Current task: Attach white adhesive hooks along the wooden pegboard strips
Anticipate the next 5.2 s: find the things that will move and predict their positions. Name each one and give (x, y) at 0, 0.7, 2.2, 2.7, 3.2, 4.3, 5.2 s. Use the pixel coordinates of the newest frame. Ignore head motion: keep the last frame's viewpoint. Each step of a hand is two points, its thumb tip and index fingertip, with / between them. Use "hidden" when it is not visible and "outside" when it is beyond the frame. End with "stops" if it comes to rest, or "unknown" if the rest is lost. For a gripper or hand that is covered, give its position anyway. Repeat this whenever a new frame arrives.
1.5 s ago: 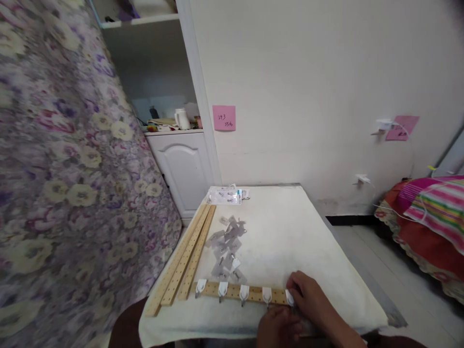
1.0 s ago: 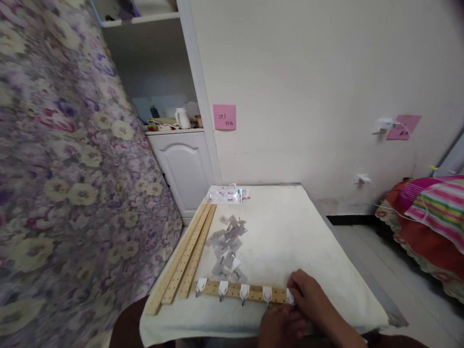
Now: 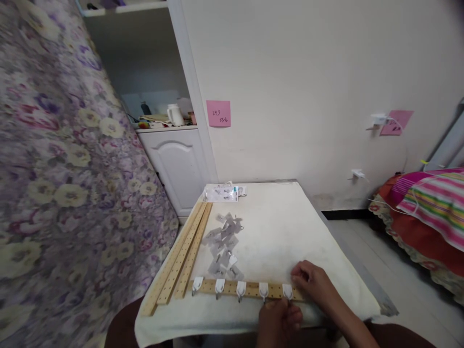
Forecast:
white adhesive hook: hidden hidden hidden (232, 253) (258, 258) (266, 267) (268, 267)
right hand: (296, 277)/(296, 279) (288, 289)/(287, 288) (239, 256)/(237, 258) (236, 252)/(236, 255) (258, 252)/(261, 255) (265, 259)/(269, 264) (274, 256)/(276, 264)

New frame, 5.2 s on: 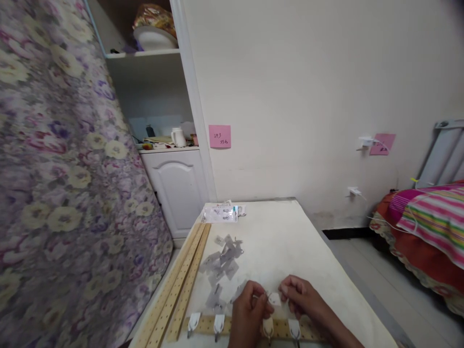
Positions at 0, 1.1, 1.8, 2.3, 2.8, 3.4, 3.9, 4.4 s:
white adhesive hook: (274, 299) (329, 321) (329, 326) (329, 326) (329, 327) (329, 328) (330, 329) (329, 333)
left hand: (266, 293)/(265, 297) outside outside (330, 343)/outside (333, 335)/(346, 343) (330, 335)/(342, 343) (330, 335)/(341, 346) outside
right hand: (281, 285)/(283, 294) (327, 315)/(325, 317) (326, 318)/(323, 320) (325, 318)/(325, 321) (327, 323)/(322, 318) (323, 321)/(323, 319) (322, 323)/(323, 319) (320, 323)/(322, 322)

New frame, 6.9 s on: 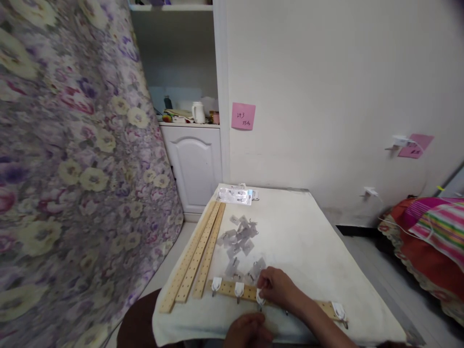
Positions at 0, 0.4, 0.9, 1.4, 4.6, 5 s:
wooden pegboard strip: (274, 299) (274, 299) (274, 299) (274, 299) (338, 249) (340, 250)
left hand: (261, 317)/(264, 318) (261, 300)/(266, 310) (263, 296)/(264, 309) (263, 297)/(263, 309) unknown
right hand: (266, 295)/(260, 289) (267, 295)/(262, 290) (268, 294)/(263, 290) (264, 297)/(262, 289) (331, 240)/(333, 237) (332, 240)/(334, 237)

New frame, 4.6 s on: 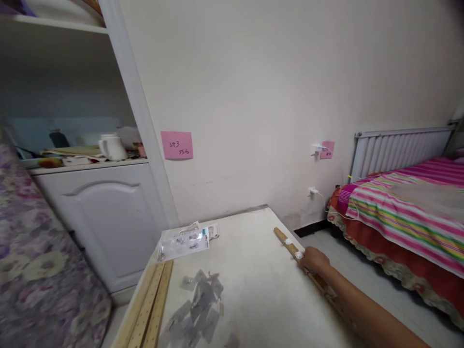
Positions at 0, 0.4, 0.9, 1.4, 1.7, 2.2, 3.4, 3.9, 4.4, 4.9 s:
white adhesive hook: hidden hidden hidden hidden hidden (272, 282) (298, 260) (293, 260) stops
right hand: (304, 266)/(305, 260) (305, 263)/(306, 259) (305, 263)/(306, 259) (304, 264)/(302, 263) (299, 279)/(296, 279) (288, 278)/(282, 283) (302, 256)/(300, 256) (301, 264)/(296, 262) (292, 265)/(288, 260) (295, 257)/(293, 263)

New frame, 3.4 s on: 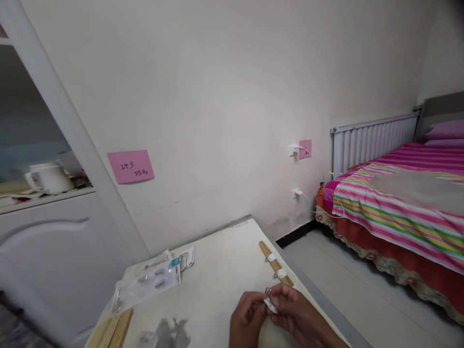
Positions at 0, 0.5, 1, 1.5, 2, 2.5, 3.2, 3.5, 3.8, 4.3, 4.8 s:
white adhesive hook: (270, 304) (265, 303) (270, 301) (268, 302) (260, 261) (262, 242) stops
left hand: (266, 305)/(268, 302) (266, 299)/(261, 297) (267, 305)/(267, 303) (263, 306)/(263, 307) (256, 261)/(256, 263) (260, 244)/(260, 247) stops
right hand: (272, 301)/(272, 296) (275, 306)/(268, 306) (264, 311)/(262, 300) (267, 298)/(266, 305) (262, 258)/(262, 258) (266, 240)/(264, 241) (266, 243)/(264, 243) stops

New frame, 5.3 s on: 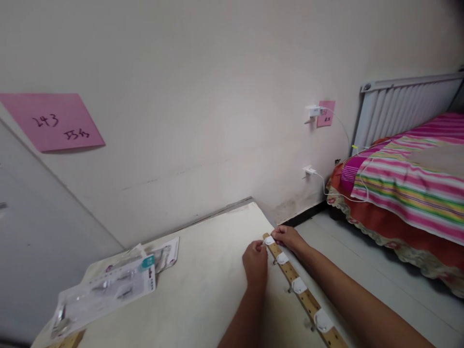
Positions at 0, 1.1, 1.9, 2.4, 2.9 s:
white adhesive hook: (269, 241) (274, 250) stops
left hand: (263, 246)/(264, 243) outside outside outside outside

